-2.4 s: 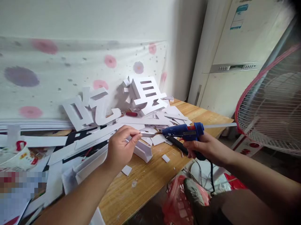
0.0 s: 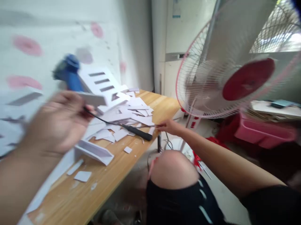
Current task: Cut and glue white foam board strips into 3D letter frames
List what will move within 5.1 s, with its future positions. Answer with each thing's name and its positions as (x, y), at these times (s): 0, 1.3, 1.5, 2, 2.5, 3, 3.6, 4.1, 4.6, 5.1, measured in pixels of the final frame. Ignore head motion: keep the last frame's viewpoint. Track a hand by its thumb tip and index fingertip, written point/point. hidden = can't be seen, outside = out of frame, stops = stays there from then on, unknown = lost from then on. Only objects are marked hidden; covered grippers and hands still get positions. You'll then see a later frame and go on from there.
blue hot glue gun: (71, 74) (114, 127) (112, 131) (107, 135) (109, 135) (105, 140) (96, 166) (104, 159) (109, 151) (110, 145)
short white foam strip: hidden (59, 151) (63, 155) (63, 157) (57, 155) (46, 155) (36, 158) (40, 158) (41, 159) (43, 160)
right hand: (160, 130)/(158, 130) (104, 145)/(108, 141) (100, 150)/(108, 147) (96, 152)/(107, 150) (99, 152)/(108, 150) (94, 157)/(103, 154) (89, 175)/(87, 172) (95, 168)/(99, 165) (98, 158)/(103, 160) (94, 153)/(106, 155)

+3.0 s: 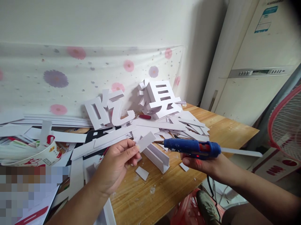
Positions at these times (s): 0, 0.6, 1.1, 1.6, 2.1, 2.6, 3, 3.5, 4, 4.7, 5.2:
blue hot glue gun: (193, 148) (188, 172) (192, 168) (198, 161) (204, 155) (207, 151) (232, 128) (245, 131) stops
short white foam strip: (145, 141) (146, 142) (147, 143) (147, 144) (148, 146) (148, 146) (162, 155) hidden hidden (170, 162) (170, 164)
left hand: (141, 146)/(137, 150) (140, 151)/(132, 161) (141, 152)/(134, 161) (142, 152)/(133, 161) (143, 154)/(135, 161) (143, 152)/(133, 161) (155, 154)/(151, 155) (161, 149)/(162, 149) (163, 150)/(163, 150) (164, 156)/(165, 156) (166, 158)/(165, 158)
right hand: (184, 161)/(186, 161) (180, 179)/(179, 174) (181, 173)/(186, 172) (183, 163)/(190, 169) (184, 158)/(194, 164) (188, 155)/(195, 160) (209, 137)/(210, 139) (223, 142)/(224, 144) (223, 142)/(223, 143) (222, 144)/(225, 145) (222, 144)/(224, 145)

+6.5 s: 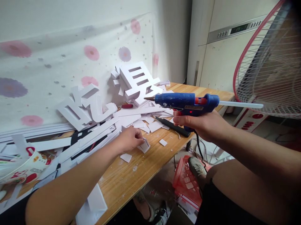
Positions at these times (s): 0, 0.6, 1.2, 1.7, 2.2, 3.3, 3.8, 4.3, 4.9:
blue hot glue gun: (188, 103) (178, 114) (164, 138) (163, 138) hidden (163, 142) (163, 142) (166, 136) (177, 124)
zigzag white foam letter frame: (95, 199) (95, 199) (95, 199) (95, 199) (95, 199) (95, 199) (95, 199) (95, 199) (97, 146)
left hand: (144, 141)/(140, 143) (144, 141)/(141, 143) (144, 141)/(143, 142) (144, 141)/(144, 142) (144, 141)/(143, 142) (144, 142)/(146, 136) (143, 141)/(146, 141) (143, 141)/(146, 140) (140, 151)/(148, 141)
right hand: (173, 119)/(177, 119) (172, 130)/(174, 127) (168, 146)/(167, 144) (168, 146)/(167, 145) unknown

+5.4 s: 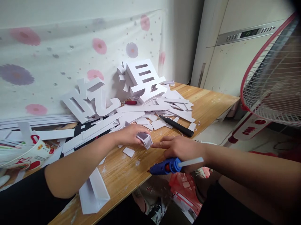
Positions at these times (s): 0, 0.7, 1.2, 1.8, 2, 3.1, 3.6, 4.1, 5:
blue hot glue gun: (166, 167) (156, 164) (162, 163) (181, 156) (184, 154) (187, 134) (188, 134) (189, 133) hidden
zigzag white foam letter frame: (113, 131) (112, 132) (111, 132) (114, 131) (114, 131) (112, 132) (114, 130) (105, 142) (104, 143)
left hand: (140, 142)/(151, 138) (141, 142)/(151, 138) (143, 144)/(151, 140) (145, 146)/(151, 142) (146, 147)/(152, 142) (145, 147)/(152, 137) (146, 147)/(151, 139) (145, 140)/(144, 138) (145, 139)/(145, 140)
right hand: (174, 166)/(170, 164) (167, 164)/(165, 161) (173, 165)/(172, 166) (190, 161)/(190, 164) (193, 159)/(193, 161) (192, 145)/(182, 139) (191, 145)/(178, 138) (191, 144)/(179, 137) unknown

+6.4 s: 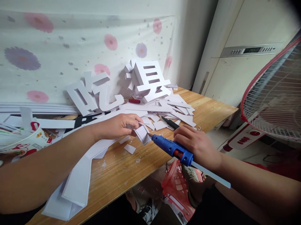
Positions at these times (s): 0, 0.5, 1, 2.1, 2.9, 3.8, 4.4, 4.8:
blue hot glue gun: (173, 149) (173, 151) (174, 150) (173, 146) (178, 139) (209, 111) (209, 111) (205, 113)
zigzag white foam letter frame: (101, 145) (101, 144) (102, 143) (105, 147) (108, 135) (114, 129) (117, 128) (107, 146)
left hand: (135, 133)/(137, 137) (134, 132)/(133, 136) (136, 131)/(134, 135) (135, 136)/(137, 140) (136, 138)/(139, 143) (142, 147)/(151, 137) (145, 148)/(152, 144) (136, 142)/(144, 125)
right hand: (174, 143)/(176, 147) (176, 143)/(182, 151) (176, 145)/(183, 151) (181, 151)/(182, 151) (185, 143)/(184, 145) (208, 114)/(210, 111) (211, 114)/(213, 106) (203, 108)/(205, 101)

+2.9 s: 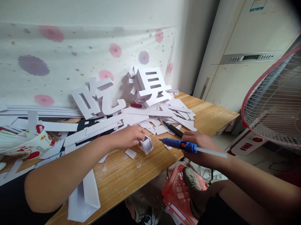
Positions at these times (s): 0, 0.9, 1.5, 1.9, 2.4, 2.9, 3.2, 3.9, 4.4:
blue hot glue gun: (180, 144) (211, 117) (211, 116) (207, 119) stops
short white foam strip: (148, 146) (150, 146) (150, 148) (151, 148) (149, 150) (147, 145) (148, 132) (146, 117) (144, 119)
zigzag white foam letter frame: (111, 139) (117, 133) (120, 132) (109, 150) (104, 148) (104, 145) (103, 141) (112, 130) (112, 130)
left hand: (138, 142)/(141, 147) (144, 151)/(152, 142) (147, 153)/(153, 149) (138, 147)/(146, 130) (69, 173)/(82, 162) (65, 173)/(76, 173) (73, 174)/(78, 175) (98, 152)/(102, 148) (94, 152)/(99, 149)
right hand: (187, 149)/(186, 151) (209, 120)/(211, 117) (212, 119)/(215, 112) (204, 114)/(207, 106) (161, 145)/(156, 134) (151, 138)/(150, 128) (159, 128)/(159, 122) (164, 139)/(162, 135) (148, 158)/(145, 158)

